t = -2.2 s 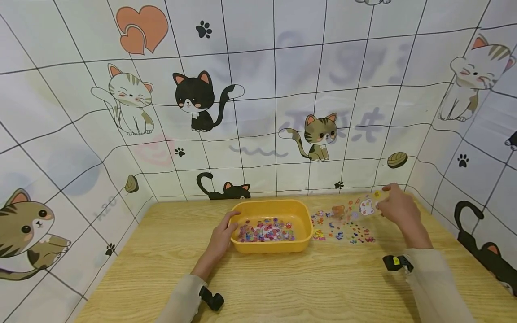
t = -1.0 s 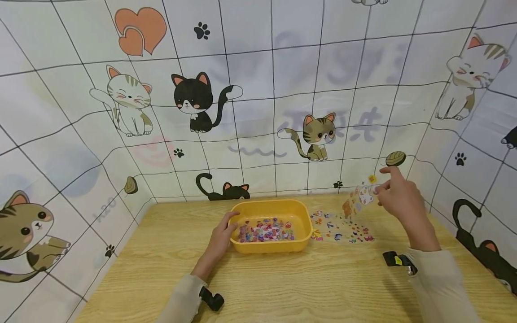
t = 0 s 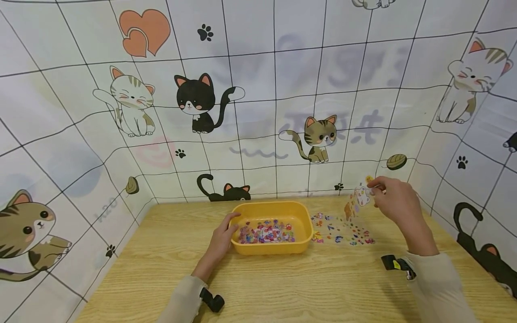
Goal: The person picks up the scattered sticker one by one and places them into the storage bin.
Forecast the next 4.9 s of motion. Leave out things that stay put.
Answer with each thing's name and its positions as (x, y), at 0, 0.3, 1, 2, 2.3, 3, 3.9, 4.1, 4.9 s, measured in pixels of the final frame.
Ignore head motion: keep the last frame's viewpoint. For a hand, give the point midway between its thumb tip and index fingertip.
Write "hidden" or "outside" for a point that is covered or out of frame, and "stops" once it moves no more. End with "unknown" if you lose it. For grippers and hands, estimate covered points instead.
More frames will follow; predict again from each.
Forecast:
clear sticker sheet with a brown bear and a white animal: (357, 200) (355, 201) (353, 201) (350, 203) (349, 203) (348, 205) (333, 209) (335, 208) (334, 201)
right hand: (374, 187) (372, 187) (369, 187) (365, 189) (365, 189) (362, 191) (351, 196) (352, 195) (353, 189)

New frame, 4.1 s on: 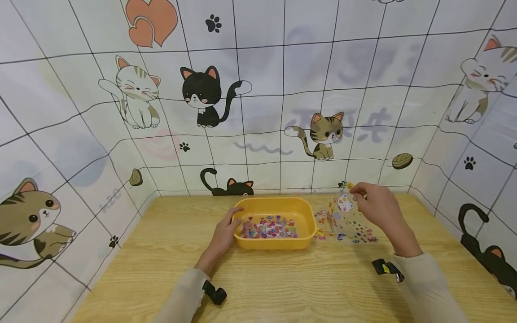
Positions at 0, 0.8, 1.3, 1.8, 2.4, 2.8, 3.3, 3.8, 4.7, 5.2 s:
clear sticker sheet with a brown bear and a white animal: (339, 206) (339, 199) (334, 200) (332, 200) (330, 201) (329, 201) (328, 202) (327, 204) (325, 207) (324, 210)
right hand: (357, 194) (359, 188) (353, 187) (350, 188) (348, 190) (348, 190) (345, 191) (342, 192) (337, 197) (333, 199)

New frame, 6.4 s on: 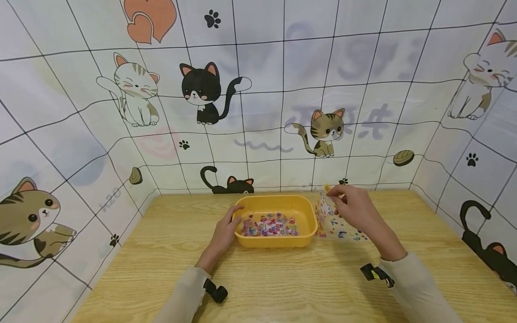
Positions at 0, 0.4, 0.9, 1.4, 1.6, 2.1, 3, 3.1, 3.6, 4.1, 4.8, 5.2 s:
clear sticker sheet with a brown bear and a white animal: (325, 208) (325, 209) (321, 217) (318, 222) (320, 220) (320, 211) (299, 195) (291, 194) (272, 204) (267, 222) stops
right hand: (333, 198) (332, 198) (324, 206) (316, 212) (317, 210) (320, 204) (313, 185) (308, 184) (284, 192) (289, 208) (292, 216) (293, 218)

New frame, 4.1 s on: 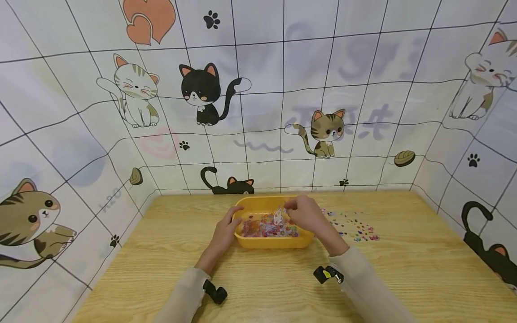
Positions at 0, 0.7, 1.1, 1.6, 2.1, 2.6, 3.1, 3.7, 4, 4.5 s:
right hand: (289, 209) (292, 217) (293, 219) (295, 220) (294, 220) (294, 223) (295, 225) (291, 218) (300, 210) (315, 198)

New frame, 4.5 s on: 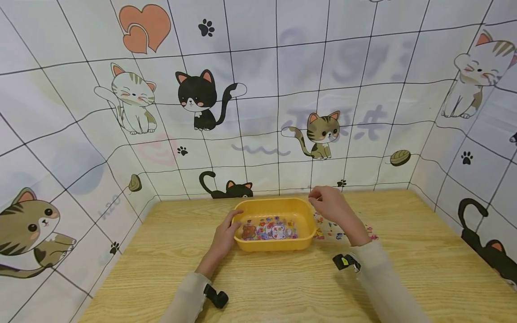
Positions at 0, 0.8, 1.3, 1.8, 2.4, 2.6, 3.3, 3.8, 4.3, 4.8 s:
clear sticker sheet with tiny colorful stickers: (368, 231) (368, 231) (368, 231) (368, 231) (368, 231) (368, 231) (357, 229) stops
right hand: (313, 199) (320, 196) (328, 196) (332, 200) (346, 208) (356, 211) (368, 232) (369, 228) stops

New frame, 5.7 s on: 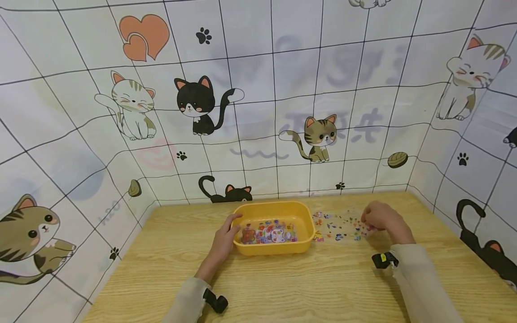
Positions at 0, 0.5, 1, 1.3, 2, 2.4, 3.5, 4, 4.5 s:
clear sticker sheet with tiny colorful stickers: (353, 225) (349, 216) (349, 207) (346, 206) (343, 207) (343, 207) (334, 199) (326, 199) (319, 199)
right hand: (368, 221) (367, 207) (368, 195) (365, 194) (360, 195) (360, 195) (351, 187) (341, 189) (334, 190)

